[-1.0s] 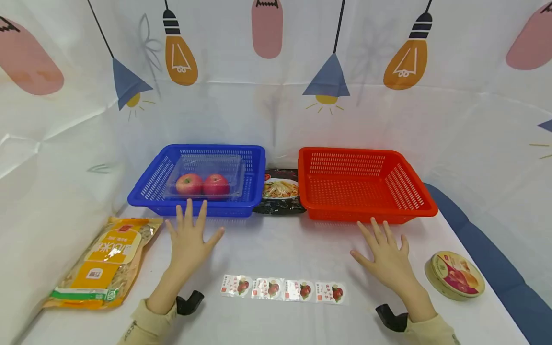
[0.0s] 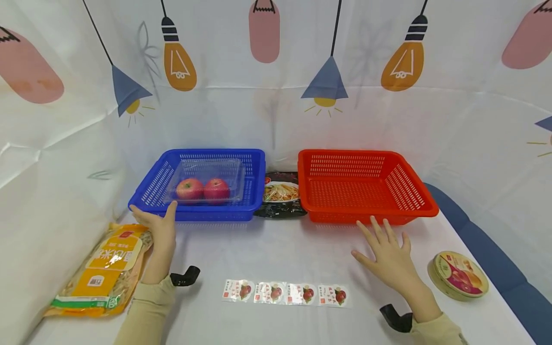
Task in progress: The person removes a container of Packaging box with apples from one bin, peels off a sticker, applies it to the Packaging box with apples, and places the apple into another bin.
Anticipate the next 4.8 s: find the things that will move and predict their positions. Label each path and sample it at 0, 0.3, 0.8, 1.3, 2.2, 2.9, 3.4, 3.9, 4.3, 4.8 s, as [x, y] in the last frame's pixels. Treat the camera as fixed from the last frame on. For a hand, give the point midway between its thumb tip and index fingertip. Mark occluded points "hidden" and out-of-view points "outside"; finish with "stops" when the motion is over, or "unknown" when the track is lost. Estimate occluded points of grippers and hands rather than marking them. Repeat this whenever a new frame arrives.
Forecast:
clear plastic box of apples: [206, 182] [206, 182] [206, 182] [206, 182] [206, 182] [205, 183] [205, 179] [203, 172] [214, 171] [243, 180]
left hand: [145, 204] [135, 210] stops
right hand: [359, 241] [357, 240] [345, 227] [289, 206] [237, 181] [229, 186] [231, 181] [229, 175] [254, 176] [281, 203]

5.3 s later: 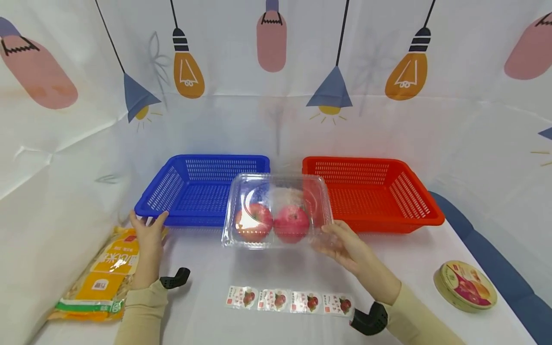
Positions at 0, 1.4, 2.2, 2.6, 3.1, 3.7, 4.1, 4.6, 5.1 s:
clear plastic box of apples: [277, 211] [292, 255] stops
apple label sticker: [242, 298] [242, 298] [242, 298] [242, 298] [242, 298] [242, 298] [236, 301] [239, 318] [237, 320]
strip of stickers on backing: [290, 301] [290, 301] [290, 301] [290, 301] [290, 301] [290, 301] [297, 298] [300, 310] [302, 311]
left hand: [142, 212] [144, 211] [140, 212] [141, 218] [226, 286] [239, 305] [239, 308] [237, 319] [233, 318]
right hand: [328, 233] [340, 274] [339, 272] [348, 267] [329, 267] [248, 337] [246, 330] [245, 324] [246, 322]

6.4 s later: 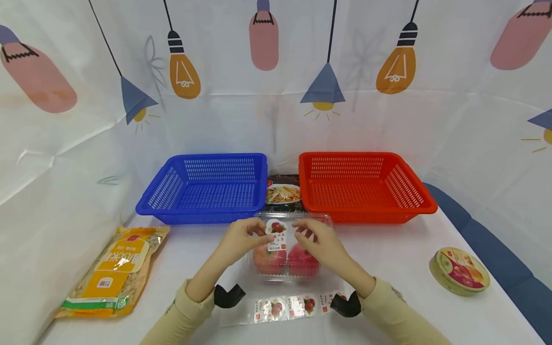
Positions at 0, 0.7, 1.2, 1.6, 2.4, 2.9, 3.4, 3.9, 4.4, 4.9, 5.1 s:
clear plastic box of apples: [291, 247] [291, 247] [291, 247] [291, 247] [291, 247] [290, 247] [290, 252] [293, 254] [314, 229] [336, 198] [342, 190]
apple label sticker: [277, 236] [292, 237] [292, 238] [291, 238] [291, 239] [291, 239] [291, 244] [294, 248] [313, 221] [336, 193] [342, 182]
left hand: [271, 240] [288, 241] [287, 245] [287, 240] [274, 232] [244, 243] [252, 256] [250, 261] [269, 238] [294, 207] [302, 197]
right hand: [293, 234] [301, 244] [301, 244] [298, 237] [313, 233] [338, 244] [332, 254] [339, 257] [365, 234] [389, 207] [397, 196]

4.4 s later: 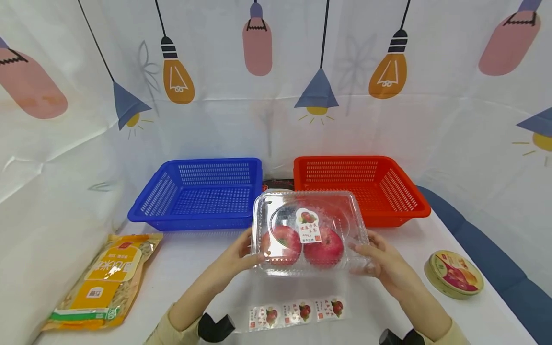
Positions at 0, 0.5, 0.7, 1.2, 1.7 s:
clear plastic box of apples: [309, 233] [330, 202] [337, 194] [348, 176] hidden
apple label sticker: [308, 225] [330, 196] [336, 186] [347, 166] hidden
left hand: [264, 243] [289, 211] [297, 201] [298, 186] unknown
right hand: [360, 237] [383, 210] [390, 199] [397, 179] unknown

